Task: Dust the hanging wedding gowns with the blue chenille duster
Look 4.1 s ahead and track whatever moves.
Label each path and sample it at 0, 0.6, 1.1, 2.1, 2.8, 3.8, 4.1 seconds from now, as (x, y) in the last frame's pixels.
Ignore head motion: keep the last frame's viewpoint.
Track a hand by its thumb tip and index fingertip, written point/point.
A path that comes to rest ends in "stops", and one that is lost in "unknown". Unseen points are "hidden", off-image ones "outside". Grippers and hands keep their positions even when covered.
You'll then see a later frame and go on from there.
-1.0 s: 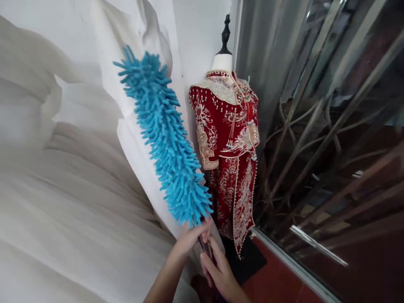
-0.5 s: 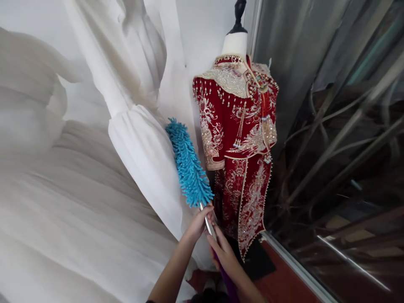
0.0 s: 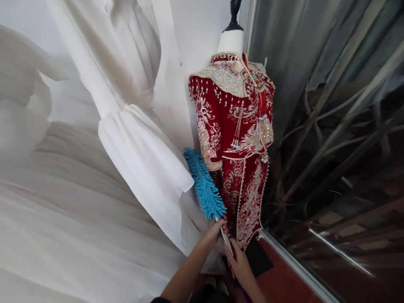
blue chenille duster with purple handle: (211, 202) (183, 171) (201, 198) (193, 184) (208, 168) (172, 229) (164, 224)
left hand: (228, 221)/(226, 220) (213, 206)/(214, 205) (219, 219)/(218, 221) (215, 213)/(216, 211) (234, 215)/(235, 220) (195, 242)/(199, 240) (191, 241)/(194, 240)
right hand: (224, 245)/(222, 237) (209, 238)/(206, 229) (216, 242)/(215, 235) (211, 244)/(210, 237) (228, 242)/(226, 232) unknown

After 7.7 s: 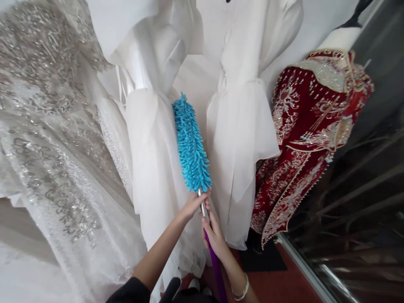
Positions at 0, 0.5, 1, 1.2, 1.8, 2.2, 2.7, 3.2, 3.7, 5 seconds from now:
blue chenille duster with purple handle: (196, 168) (205, 193) (211, 178) (192, 150) (156, 193) (156, 218) (148, 208) (160, 193) (159, 222) (138, 191)
left hand: (211, 192)/(209, 198) (218, 209)/(217, 211) (227, 212)/(221, 218) (215, 206)/(208, 211) (181, 216)/(177, 217) (176, 229)/(173, 228) (175, 228)/(171, 226) (187, 218)/(181, 219) (184, 242)/(180, 237) (140, 228)/(142, 221)
right hand: (202, 217)/(198, 209) (210, 231)/(207, 226) unknown

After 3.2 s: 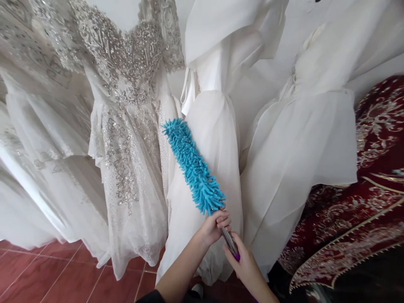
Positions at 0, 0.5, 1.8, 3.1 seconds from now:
blue chenille duster with purple handle: (201, 183) (193, 210) (182, 176) (122, 161)
left hand: (229, 215)/(220, 214) (216, 236)/(212, 231) (183, 207)/(184, 202) (118, 186)/(114, 190)
right hand: (224, 244)/(223, 238) (217, 269)/(214, 258) (176, 230)/(181, 226) unknown

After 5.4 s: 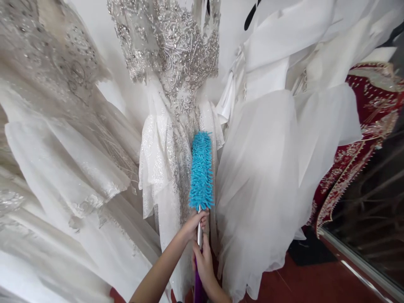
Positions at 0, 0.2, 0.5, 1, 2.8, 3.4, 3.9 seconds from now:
blue chenille duster with purple handle: (201, 190) (194, 176) (190, 181) (193, 206) (179, 157) (176, 205) (174, 215)
left hand: (209, 211)/(205, 212) (201, 201)/(197, 202) (195, 205)/(190, 208) (197, 230)/(195, 231) (198, 207)/(196, 212) (205, 225)/(206, 223) (218, 242)/(216, 241)
right hand: (192, 238)/(196, 225) (181, 228)/(188, 214) (174, 230)/(177, 221) (176, 252)/(178, 248) (189, 232)/(191, 219) (217, 254)/(213, 249) unknown

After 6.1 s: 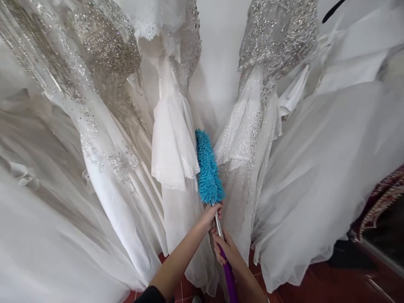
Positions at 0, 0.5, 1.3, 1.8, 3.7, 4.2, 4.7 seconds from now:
blue chenille duster with purple handle: (210, 187) (222, 176) (215, 186) (224, 179) (188, 193) (176, 216) (163, 186)
left hand: (224, 206)/(223, 206) (238, 207)/(238, 205) (229, 201)/(227, 201) (241, 203)/(238, 207) (214, 213)/(213, 221) (202, 234)/(202, 234) (175, 221)/(180, 222)
right hand: (212, 232)/(212, 232) (222, 233)/(221, 230) (220, 229)/(220, 230) (228, 232)/(227, 229) (214, 250)/(210, 238) unknown

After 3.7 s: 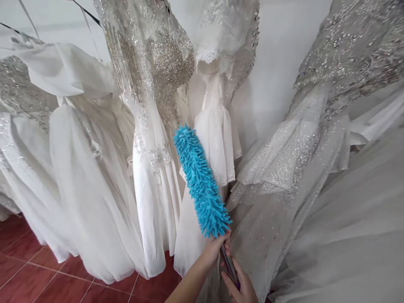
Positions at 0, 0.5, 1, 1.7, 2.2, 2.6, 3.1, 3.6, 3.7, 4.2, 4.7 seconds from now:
blue chenille duster with purple handle: (207, 200) (191, 218) (185, 187) (167, 189) (165, 180) (159, 180) (165, 183) (143, 180) (141, 188) (138, 216) (136, 191)
left hand: (230, 231)/(227, 239) (212, 247)/(212, 247) (190, 223)/(193, 226) (168, 207)/(173, 208) (163, 205)/(170, 204) (161, 198)/(164, 202) (166, 208)/(171, 207) (145, 215)/(154, 214) (147, 218)/(153, 217) (148, 239)/(151, 239) (142, 221)/(147, 221)

